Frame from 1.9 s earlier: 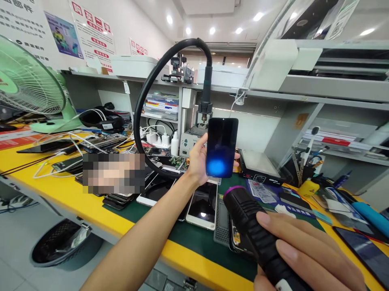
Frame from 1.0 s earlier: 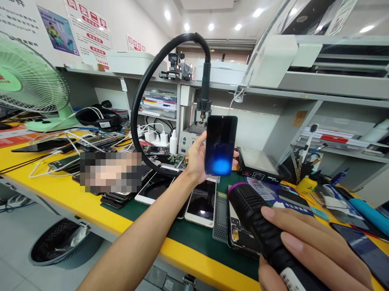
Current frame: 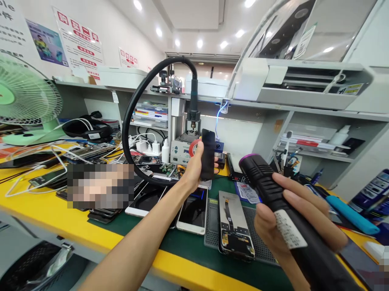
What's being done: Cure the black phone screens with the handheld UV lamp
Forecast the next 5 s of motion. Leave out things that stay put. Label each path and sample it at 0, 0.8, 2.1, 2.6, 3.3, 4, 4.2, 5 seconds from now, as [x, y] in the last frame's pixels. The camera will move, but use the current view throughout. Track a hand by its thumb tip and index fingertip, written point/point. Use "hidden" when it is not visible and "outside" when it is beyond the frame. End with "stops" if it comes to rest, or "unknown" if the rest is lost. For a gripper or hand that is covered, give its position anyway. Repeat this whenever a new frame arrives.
black phone screen: [207, 154] [210, 157] [215, 173] [213, 172] [206, 166] [208, 168] [209, 168] [197, 160]
black handheld UV lamp: [286, 222] [294, 197] [284, 179] [282, 180] [266, 173] [271, 171] [261, 170] [236, 168]
left hand: [202, 142]/[217, 153] [208, 145]/[216, 156] [205, 152]/[236, 165] [200, 150]/[235, 162] [196, 147]/[223, 152] [195, 149]/[228, 155] [195, 148]/[229, 157] [188, 145]/[211, 149]
right hand: [248, 201]/[290, 192] [257, 178]/[281, 174] [267, 169]/[266, 175] [260, 171]/[261, 177] [269, 161]/[266, 169] [258, 166]/[265, 175] unknown

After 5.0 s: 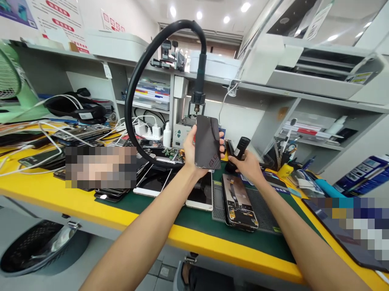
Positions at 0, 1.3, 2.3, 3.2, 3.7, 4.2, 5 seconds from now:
black phone screen: [207, 142] [209, 143] [209, 145] [214, 143] [217, 145] stops
left hand: [197, 126]/[223, 131] [200, 125]/[217, 135] [199, 126]/[214, 136] [203, 126]/[223, 137] [207, 128]/[228, 136] stops
right hand: [230, 155]/[234, 155] [216, 177]/[215, 173] [218, 175]/[214, 172] [216, 178]/[216, 173] [218, 177]/[216, 176] [220, 174]/[217, 174] [221, 172]/[218, 174]

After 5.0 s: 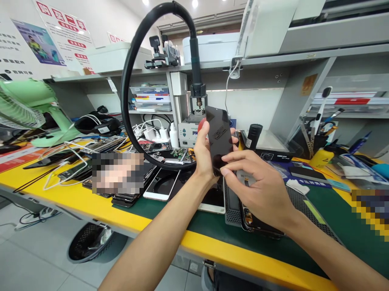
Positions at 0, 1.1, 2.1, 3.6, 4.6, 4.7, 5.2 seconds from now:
black phone screen: [219, 139] [225, 140] [229, 151] [224, 146] stops
left hand: [206, 122]/[233, 124] [209, 122]/[242, 130] [220, 130]/[236, 141] [215, 127]/[240, 130] [220, 127]/[241, 134] [220, 127]/[241, 135] [218, 129]/[240, 134]
right hand: [226, 170]/[223, 173] [226, 174]/[222, 177] [228, 165]/[227, 174] [225, 177]/[218, 171] [224, 184]/[217, 158] [224, 185]/[216, 161] [228, 186]/[214, 170]

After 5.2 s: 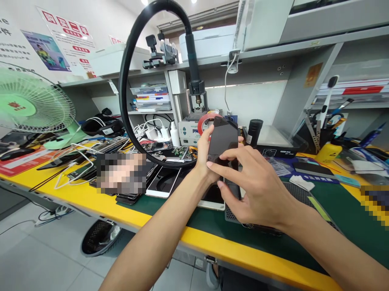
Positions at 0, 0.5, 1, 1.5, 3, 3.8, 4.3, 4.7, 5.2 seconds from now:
black phone screen: [223, 143] [222, 140] [221, 140] [222, 144] [235, 144] [232, 118] [234, 124] [244, 131] [241, 138]
left hand: [215, 126]/[238, 130] [211, 121]/[241, 124] [210, 120]/[241, 122] [212, 126]/[236, 129] [212, 131]/[230, 137] [222, 124]/[216, 128] [220, 123]/[220, 123] [229, 127]/[229, 125] [227, 123]/[231, 134]
right hand: [225, 183]/[211, 167] [230, 185]/[220, 180] [228, 185]/[221, 180] [228, 170]/[224, 159] [243, 151]/[239, 143] [247, 137]/[248, 142] [229, 154]/[231, 157] [242, 144]/[242, 148] [246, 140]/[251, 153]

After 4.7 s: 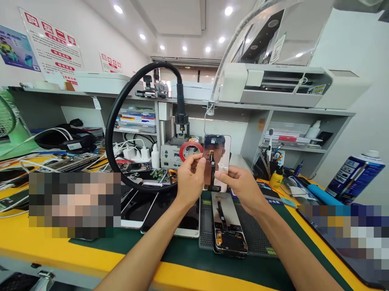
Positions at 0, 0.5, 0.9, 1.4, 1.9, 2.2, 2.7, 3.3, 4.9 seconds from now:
black phone screen: [216, 162] [215, 168] [221, 171] [217, 188] [220, 181] [224, 185] [224, 199] hidden [229, 222]
left hand: [206, 159]/[206, 157] [204, 156]/[207, 164] [211, 158]/[214, 163] [219, 172]/[213, 174] [219, 170]/[224, 172] [229, 176]/[236, 180] [243, 213]/[217, 193] unknown
right hand: [214, 174]/[215, 176] [218, 170]/[222, 180] [219, 171]/[218, 179] [235, 163]/[229, 177] [235, 165]/[229, 170] [239, 168]/[232, 173] [236, 164]/[235, 162] unknown

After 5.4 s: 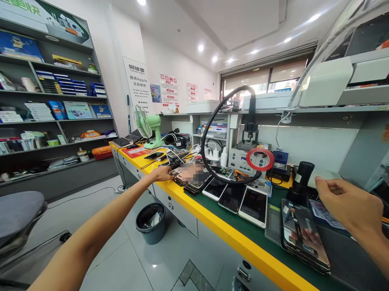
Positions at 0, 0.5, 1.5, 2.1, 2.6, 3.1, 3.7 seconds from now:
black phone screen: hidden hidden [177, 170] [178, 163] [173, 162] [176, 162] [271, 183]
right hand: [319, 182]/[322, 190] [317, 183]/[320, 191] [316, 183]/[319, 191] [315, 183]/[318, 192] [312, 182]/[315, 191] [286, 178]/[287, 187] [290, 181]/[284, 186]

